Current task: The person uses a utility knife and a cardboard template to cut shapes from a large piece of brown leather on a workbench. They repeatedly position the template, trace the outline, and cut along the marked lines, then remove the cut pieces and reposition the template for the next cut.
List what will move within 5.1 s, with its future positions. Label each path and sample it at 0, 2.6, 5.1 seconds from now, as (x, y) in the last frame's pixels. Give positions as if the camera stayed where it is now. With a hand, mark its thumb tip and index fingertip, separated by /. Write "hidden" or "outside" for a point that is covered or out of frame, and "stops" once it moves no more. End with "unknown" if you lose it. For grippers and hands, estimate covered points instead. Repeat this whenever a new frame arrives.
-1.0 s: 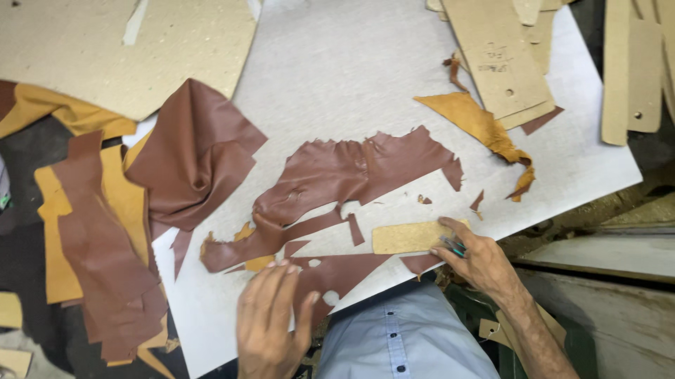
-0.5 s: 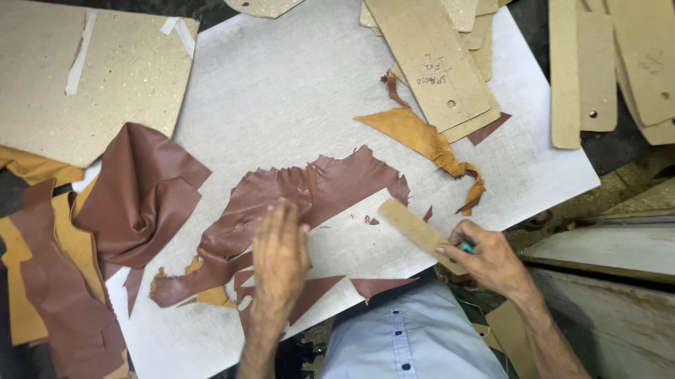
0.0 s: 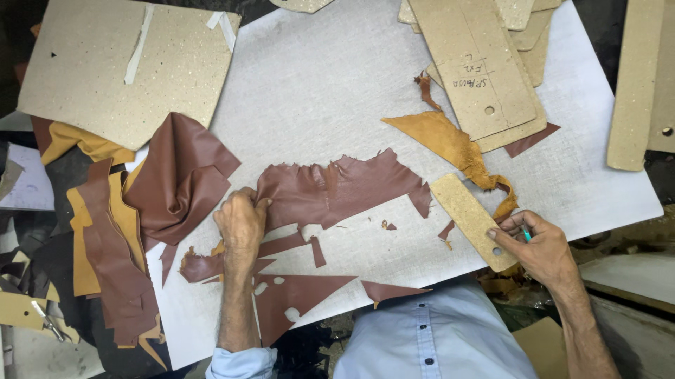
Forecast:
small rectangular cardboard template with a hole: (474, 222) (465, 215) (432, 237)
teal utility knife: (525, 232) (511, 234) (468, 240)
left hand: (267, 203)/(251, 194) (417, 231)/(392, 179) unknown
right hand: (492, 235)/(503, 232) (486, 227)/(494, 229) (453, 238)/(456, 228)

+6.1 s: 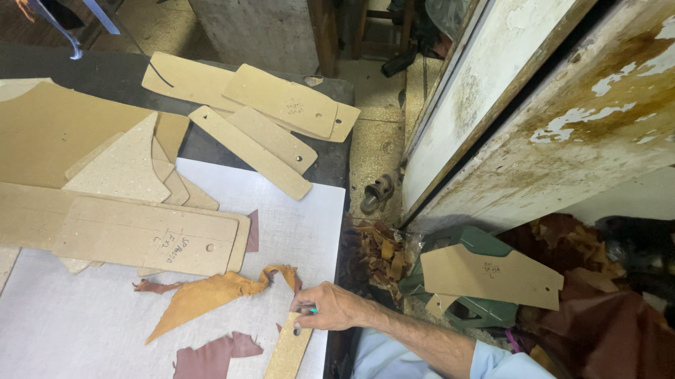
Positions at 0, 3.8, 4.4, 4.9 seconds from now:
small rectangular cardboard template with a hole: (288, 350) (318, 127) outside outside
teal utility knife: (310, 310) (383, 168) (229, 330) (259, 334)
left hand: (282, 350)/(241, 351) outside outside outside
right hand: (301, 326)/(298, 314) (361, 141)/(361, 137) (223, 345)/(217, 329) (257, 337)/(232, 333)

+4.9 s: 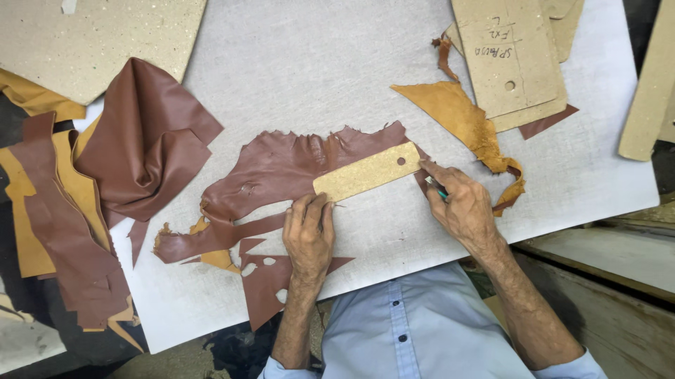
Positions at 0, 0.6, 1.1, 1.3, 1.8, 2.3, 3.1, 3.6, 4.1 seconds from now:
small rectangular cardboard template with a hole: (367, 173) (365, 171) (366, 172) (366, 173) (369, 177) (373, 173) (371, 180) (374, 170) (389, 174)
teal utility knife: (439, 188) (436, 188) (466, 166) (440, 164) (437, 172) (465, 157) (512, 129) (431, 215) hidden
left hand: (330, 205)/(323, 195) (329, 205)/(322, 196) (401, 208)/(380, 181) (432, 217)/(401, 163) (433, 231)/(404, 167) (439, 246)/(399, 187) (436, 253)/(394, 191) (364, 194)/(376, 162) (376, 171)/(403, 163)
right hand: (434, 187)/(428, 162) (430, 189)/(423, 161) (465, 178)/(465, 151) (439, 166)/(440, 152) (433, 196)/(433, 166) (391, 178)/(382, 164) (449, 150)/(433, 138) (419, 216)/(419, 199) (334, 205)/(334, 196)

